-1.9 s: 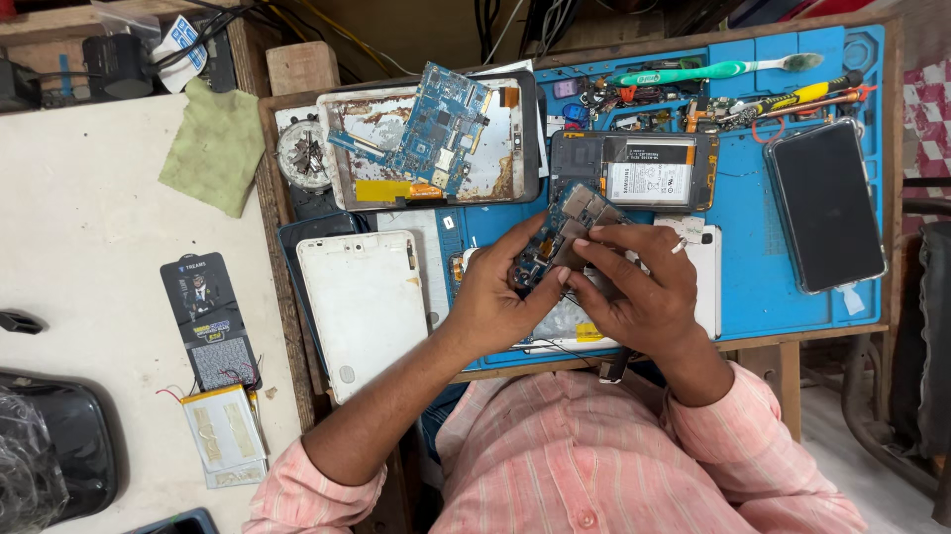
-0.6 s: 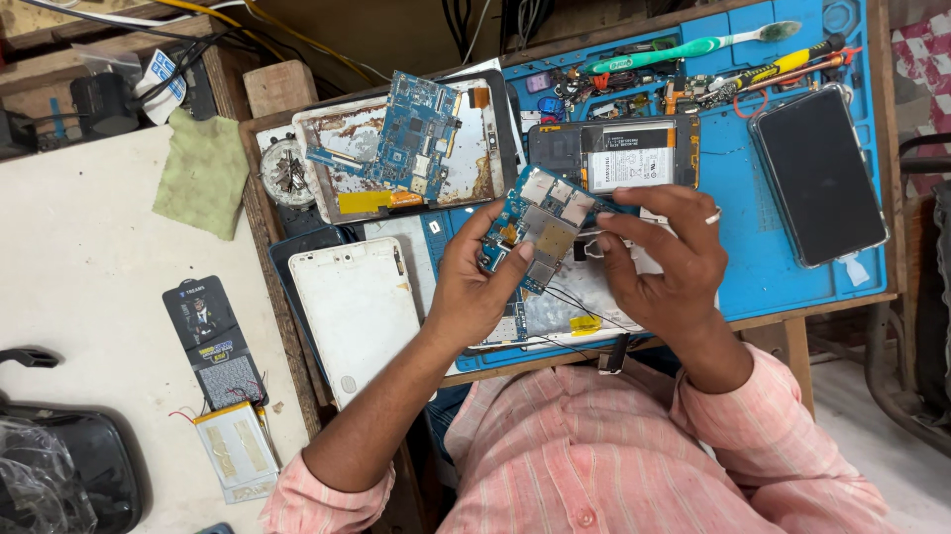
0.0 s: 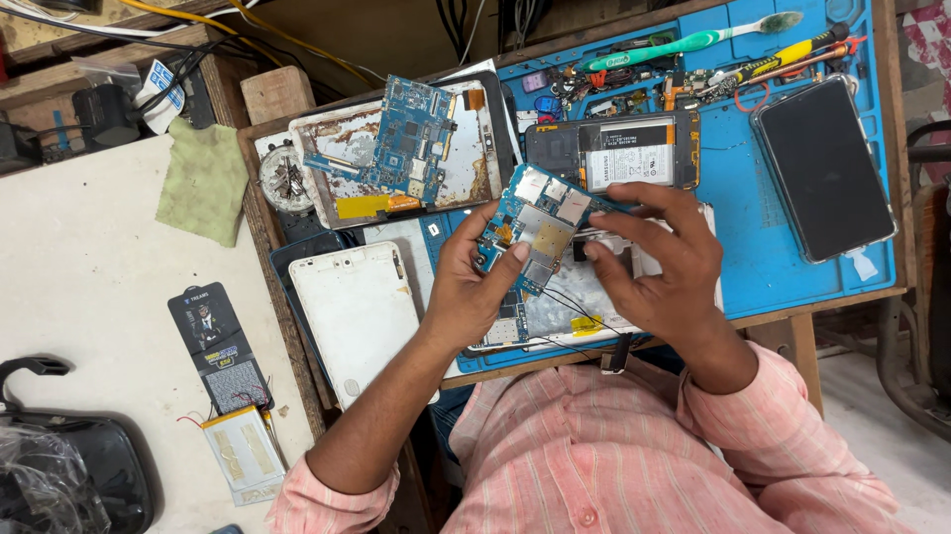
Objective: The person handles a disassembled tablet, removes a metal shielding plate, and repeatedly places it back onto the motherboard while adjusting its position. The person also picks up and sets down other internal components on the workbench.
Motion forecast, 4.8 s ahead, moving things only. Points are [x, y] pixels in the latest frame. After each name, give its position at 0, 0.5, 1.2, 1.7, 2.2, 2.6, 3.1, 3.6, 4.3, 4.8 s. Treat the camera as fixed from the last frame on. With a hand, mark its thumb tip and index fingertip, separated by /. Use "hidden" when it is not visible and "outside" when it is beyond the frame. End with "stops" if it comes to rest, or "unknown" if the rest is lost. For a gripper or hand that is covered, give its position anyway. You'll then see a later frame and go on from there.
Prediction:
left hand: [527, 247]/[522, 203] [534, 254]/[524, 206] [535, 254]/[519, 200] [538, 256]/[525, 206] [540, 258]/[525, 206] [546, 261]/[527, 206] [540, 256]/[523, 206] [540, 258]/[524, 204] [546, 261]/[523, 204] [551, 270]/[524, 202]
right hand: [589, 245]/[598, 216] [564, 262]/[579, 222] [561, 260]/[586, 223] [569, 259]/[591, 220] [573, 254]/[592, 227] [572, 256]/[591, 225] [566, 262]/[594, 238] [565, 264]/[579, 233] [569, 263]/[585, 219] [568, 263]/[581, 218]

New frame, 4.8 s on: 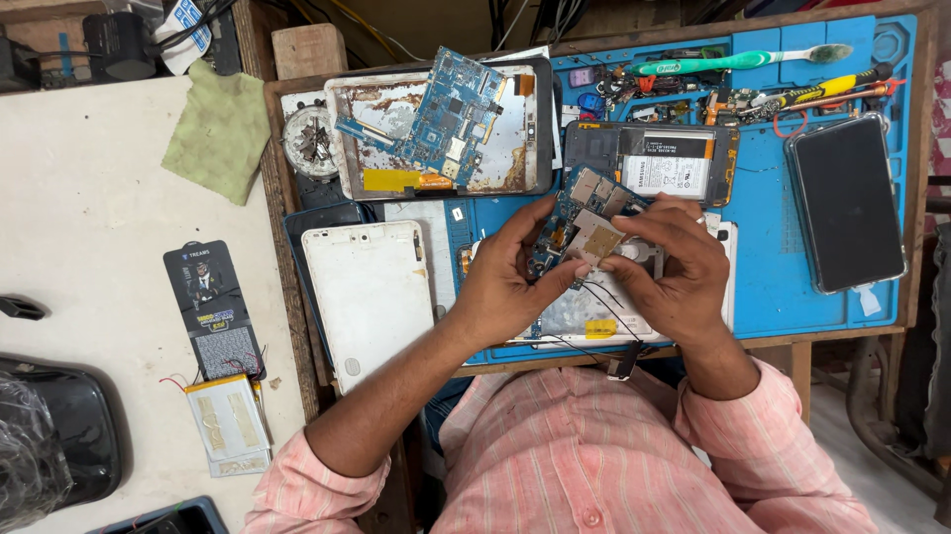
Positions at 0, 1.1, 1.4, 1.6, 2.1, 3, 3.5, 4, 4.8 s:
blue motherboard with metal shields: [585, 225] [584, 228] [583, 228] [582, 227] [580, 232] [570, 235] stops
left hand: [581, 268]/[561, 197] [577, 260]/[561, 201] [577, 261]/[561, 203] [576, 261]/[558, 204] [574, 263]/[560, 215] [553, 257]/[544, 232] [556, 257]/[545, 232] [552, 256]/[543, 237] [545, 257]/[538, 236]
right hand: [599, 263]/[619, 219] [596, 262]/[616, 222] [595, 261]/[616, 221] [594, 261]/[616, 221] [592, 263]/[611, 227] [596, 267]/[612, 233] [597, 270]/[610, 231] [606, 264]/[662, 208] [599, 272]/[634, 237]

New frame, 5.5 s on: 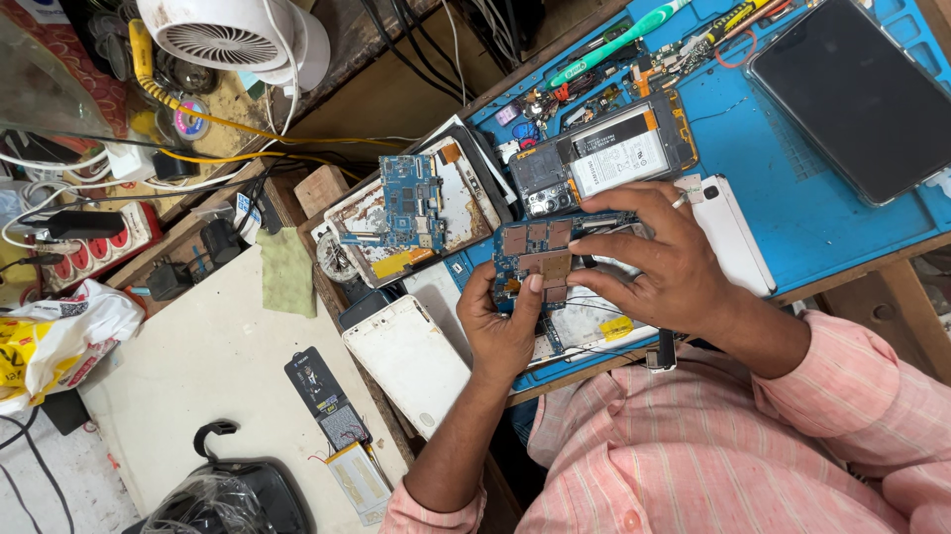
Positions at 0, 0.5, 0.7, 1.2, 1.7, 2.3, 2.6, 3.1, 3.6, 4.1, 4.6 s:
blue motherboard with metal shields: [539, 260] [538, 265] [549, 268] [560, 266] [556, 260] [556, 271] [555, 265] [564, 269] [559, 258] [522, 235] [533, 251]
left hand: [536, 280]/[525, 263] [536, 283]/[526, 270] [543, 290]/[531, 274] [563, 282]/[553, 269] [553, 286]/[546, 266] [563, 294]/[549, 282] [557, 287]/[548, 272] [561, 291]/[552, 275] [555, 275]/[543, 264] [517, 251]/[508, 229] [518, 260]/[490, 202]
right hand: [575, 285]/[579, 249] [573, 285]/[580, 254] [581, 277]/[602, 242] [573, 280]/[562, 234] [565, 264]/[567, 253] [558, 272]/[562, 271] [561, 272]/[560, 253] [597, 274]/[575, 248] [592, 268]/[564, 211] [598, 240]/[620, 224] [575, 259]/[562, 259]

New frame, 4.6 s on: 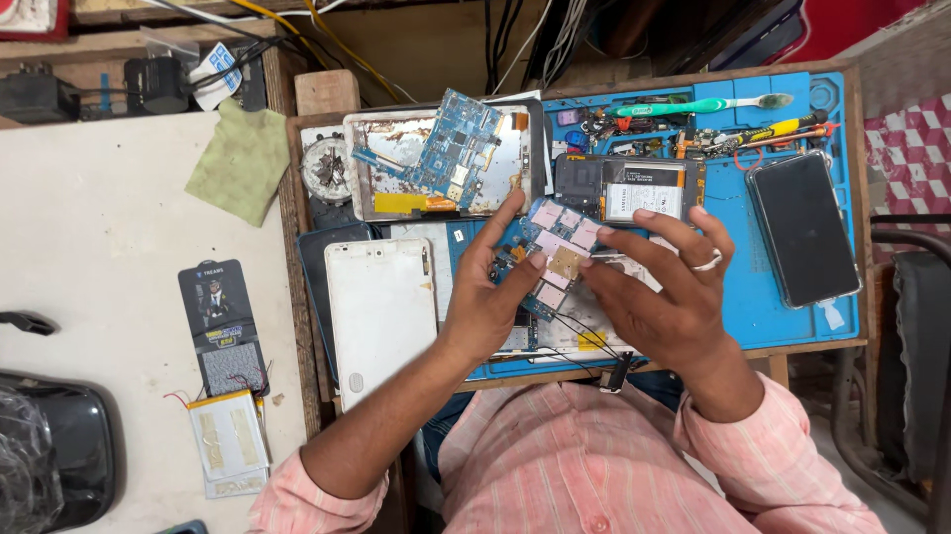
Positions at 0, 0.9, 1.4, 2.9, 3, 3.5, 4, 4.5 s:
blue motherboard with metal shields: [556, 255] [562, 257] [570, 257] [573, 272] [574, 269] [578, 273] [586, 290] [595, 294]
left hand: [540, 258]/[522, 194] [542, 268]/[520, 192] [545, 272]/[519, 190] [551, 281]/[550, 208] [548, 280]/[545, 206] [551, 293]/[536, 212] [566, 299]/[563, 250] [577, 300]/[577, 255]
right hand: [592, 276]/[590, 271] [574, 290]/[578, 289] [586, 273]/[595, 278] [594, 286]/[591, 290] [601, 277]/[602, 280] [640, 275]/[636, 252] [631, 294]/[630, 258] [605, 294]/[611, 280]

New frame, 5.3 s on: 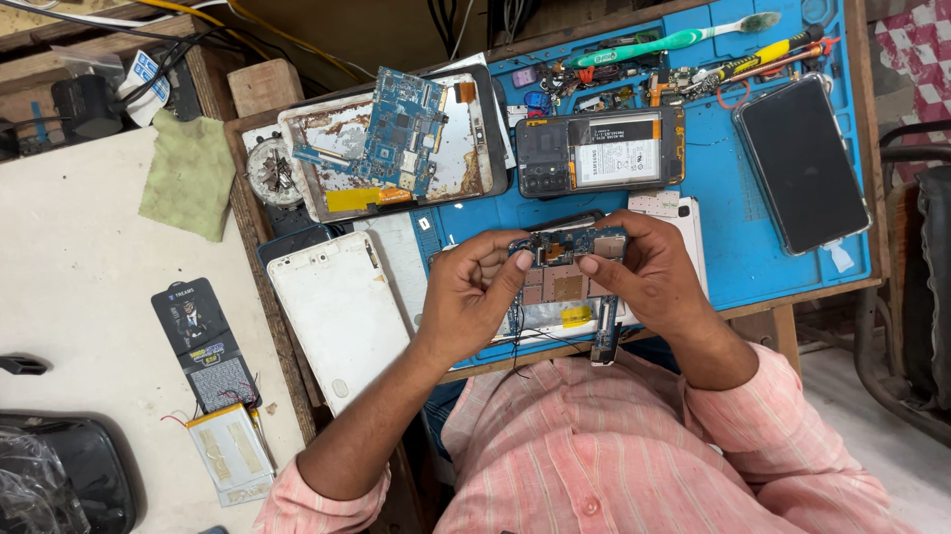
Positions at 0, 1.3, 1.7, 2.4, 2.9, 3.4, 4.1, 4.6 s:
blue motherboard with metal shields: [568, 267] [574, 269] [832, 164] [830, 172] [780, 209] [697, 264] [648, 253] [635, 292]
white tablet frame with yellow tape: [553, 313] [553, 313] [564, 277] [564, 277] [492, 254] [528, 281] [318, 313] [330, 303]
left hand: [527, 259]/[535, 244] [523, 257]/[537, 246] [554, 334]/[551, 229] [545, 335]/[543, 234] [484, 331]/[449, 210] [521, 345]/[517, 243] [352, 368]/[284, 298] [372, 352]/[291, 276]
right hand: [585, 262]/[587, 242] [600, 260]/[600, 241] [885, 166]/[851, 170] [860, 168]/[858, 149] [789, 192]/[797, 167] [708, 242]/[711, 219] [696, 204]/[691, 196] [662, 260]/[656, 237]

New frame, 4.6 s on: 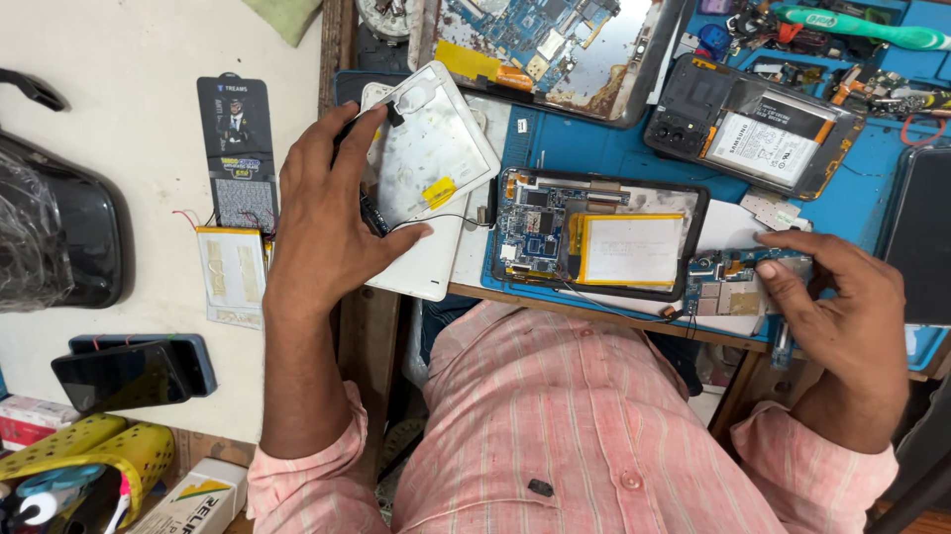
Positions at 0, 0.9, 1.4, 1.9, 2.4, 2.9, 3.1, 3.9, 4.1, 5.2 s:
blue motherboard with metal shields: [740, 285] [874, 256] [899, 271] [704, 234] [701, 203] [701, 203] [701, 203] hidden hidden hidden
white tablet frame with yellow tape: [412, 160] [461, 154] stops
black opened tablet with yellow-edged battery: [597, 236] [597, 236] [595, 233] [501, 210] [607, 270] [626, 279] [651, 265] [699, 203] [688, 213] [676, 229]
small metal shielding plate: [770, 209] [770, 209] [770, 209] [770, 209] [770, 209] [785, 251] [699, 254] [762, 223] [745, 244] [774, 219]
left hand: [423, 234]/[375, 111] [521, 294]/[546, 172] [536, 295]/[567, 167] [452, 298]/[439, 96] [546, 318]/[620, 178] [555, 315]/[660, 202] [586, 307]/[704, 129] [698, 211]/[692, 115] [692, 201]/[701, 95] [674, 216]/[696, 112]
right hand: [761, 263]/[768, 237] outside outside [738, 247]/[756, 223] [782, 220]/[833, 203] [800, 277]/[836, 252] [734, 280]/[756, 262] [784, 259]/[808, 245] [775, 284]/[798, 263] [789, 249]/[830, 239]

